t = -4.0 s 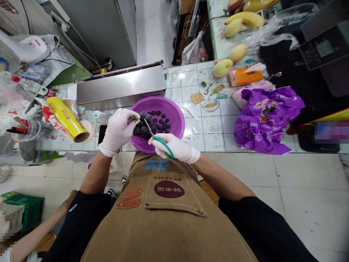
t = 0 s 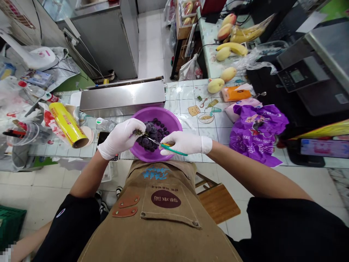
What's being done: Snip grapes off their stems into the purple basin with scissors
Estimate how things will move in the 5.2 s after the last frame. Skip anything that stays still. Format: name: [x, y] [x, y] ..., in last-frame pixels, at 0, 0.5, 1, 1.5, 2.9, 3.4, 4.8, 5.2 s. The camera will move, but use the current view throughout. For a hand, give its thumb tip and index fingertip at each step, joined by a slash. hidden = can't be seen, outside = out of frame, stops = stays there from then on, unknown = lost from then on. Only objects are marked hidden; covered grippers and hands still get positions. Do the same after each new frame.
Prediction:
bunch of dark grapes: [149, 137] [148, 128] [148, 127] [148, 126] [148, 125] [147, 120] [151, 128] [153, 135]
green and yellow scissors: [163, 146] [160, 139] [157, 134] [157, 135] [159, 136] [165, 136] [161, 137] [165, 144]
left hand: [136, 130]/[143, 133] [137, 121]/[142, 122] [141, 117]/[142, 117] [142, 116]/[142, 115] [145, 117]/[143, 116] [147, 109]/[139, 104] [150, 119]/[148, 118] [152, 124]/[152, 122]
right hand: [160, 154]/[170, 152] [154, 149]/[164, 147] [151, 144]/[162, 142] [148, 144]/[159, 143] [156, 144]/[165, 142] [161, 135]/[157, 147] [152, 125]/[152, 144] [159, 134]/[157, 153]

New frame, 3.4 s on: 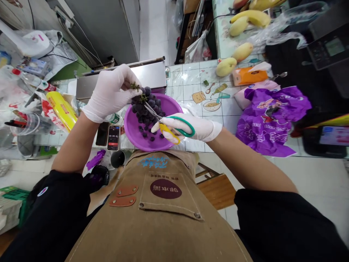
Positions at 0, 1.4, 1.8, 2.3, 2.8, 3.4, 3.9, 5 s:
bunch of dark grapes: [144, 106] [149, 114] [151, 122] [156, 120] [153, 118] [150, 117] [148, 111] [148, 112]
green and yellow scissors: [162, 122] [159, 124] [163, 132] [166, 139] [159, 133] [172, 132] [159, 130] [171, 142]
left hand: [144, 92]/[134, 87] [148, 105]/[145, 103] [150, 110]/[150, 107] [152, 109]/[152, 105] [152, 108]/[150, 105] [149, 107]/[145, 103] [150, 96]/[138, 89] [146, 95]/[140, 92]
right hand: [157, 120]/[155, 135] [149, 111]/[149, 131] [156, 120]/[154, 140] [154, 144]/[168, 147] [149, 137]/[165, 141] [163, 137]/[174, 144] [144, 133]/[162, 142] [161, 143]/[163, 153]

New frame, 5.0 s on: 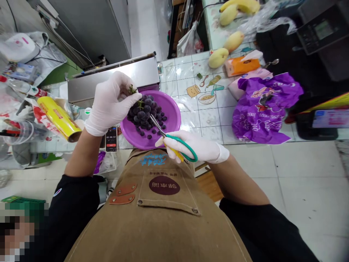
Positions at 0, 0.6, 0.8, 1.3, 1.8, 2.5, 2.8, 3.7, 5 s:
bunch of dark grapes: [142, 111] [147, 120] [149, 120] [151, 122] [151, 121] [146, 123] [144, 122] [145, 125] [144, 125]
green and yellow scissors: [167, 139] [162, 132] [168, 130] [176, 136] [171, 134] [162, 136] [160, 138] [168, 139] [163, 140]
left hand: [138, 94]/[132, 91] [143, 110]/[139, 107] [152, 117]/[147, 114] [152, 121]/[148, 117] [149, 121]/[145, 117] [143, 122]/[138, 118] [142, 123]/[137, 119] [141, 129]/[136, 126] [140, 128]/[134, 124]
right hand: [157, 142]/[161, 151] [155, 117]/[150, 144] [157, 115]/[159, 143] [161, 144]/[183, 150] [158, 143]/[180, 144] [150, 128]/[155, 149] [148, 144]/[164, 150] [155, 144]/[174, 148] [152, 146]/[164, 149]

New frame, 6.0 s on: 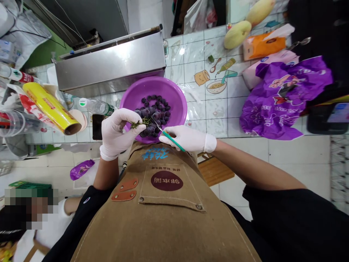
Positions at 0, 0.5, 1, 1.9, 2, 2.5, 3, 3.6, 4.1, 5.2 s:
bunch of dark grapes: [146, 123] [145, 125] [145, 122] [147, 122] [147, 122] [148, 116] [150, 112] [148, 115] [145, 111] [142, 116]
green and yellow scissors: [165, 133] [165, 134] [175, 128] [170, 135] [168, 134] [167, 128] [169, 118] [166, 122] [166, 124] [156, 123]
left hand: [145, 126]/[137, 122] [143, 126]/[135, 123] [140, 125]/[129, 121] [137, 131]/[121, 124] [138, 130]/[122, 123] [135, 122]/[124, 110] [138, 118]/[126, 106] [133, 122]/[122, 108] [134, 114]/[115, 107] [116, 111]/[94, 101]
right hand: [154, 141]/[170, 142] [156, 142]/[169, 143] [165, 138]/[174, 139] [162, 145]/[178, 141] [160, 144]/[176, 139] [164, 136]/[173, 133] [163, 129]/[174, 126] [159, 132]/[175, 128] [160, 133]/[171, 132] [152, 133]/[160, 130]

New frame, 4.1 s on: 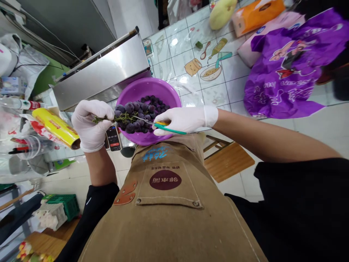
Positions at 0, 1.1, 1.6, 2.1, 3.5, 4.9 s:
bunch of dark grapes: [129, 119] [128, 124] [125, 126] [126, 125] [138, 133] [140, 136]
green and yellow scissors: [158, 125] [149, 125] [143, 128] [153, 125] [156, 123] hidden
left hand: [115, 125]/[101, 120] [91, 128]/[81, 119] [86, 130]/[78, 120] [94, 133]/[82, 123] [111, 149]/[105, 141] [110, 162]/[108, 145]
right hand: [153, 136]/[165, 132] [146, 136]/[155, 132] [142, 137]/[148, 130] [149, 136]/[157, 131] [158, 131]/[168, 122] unknown

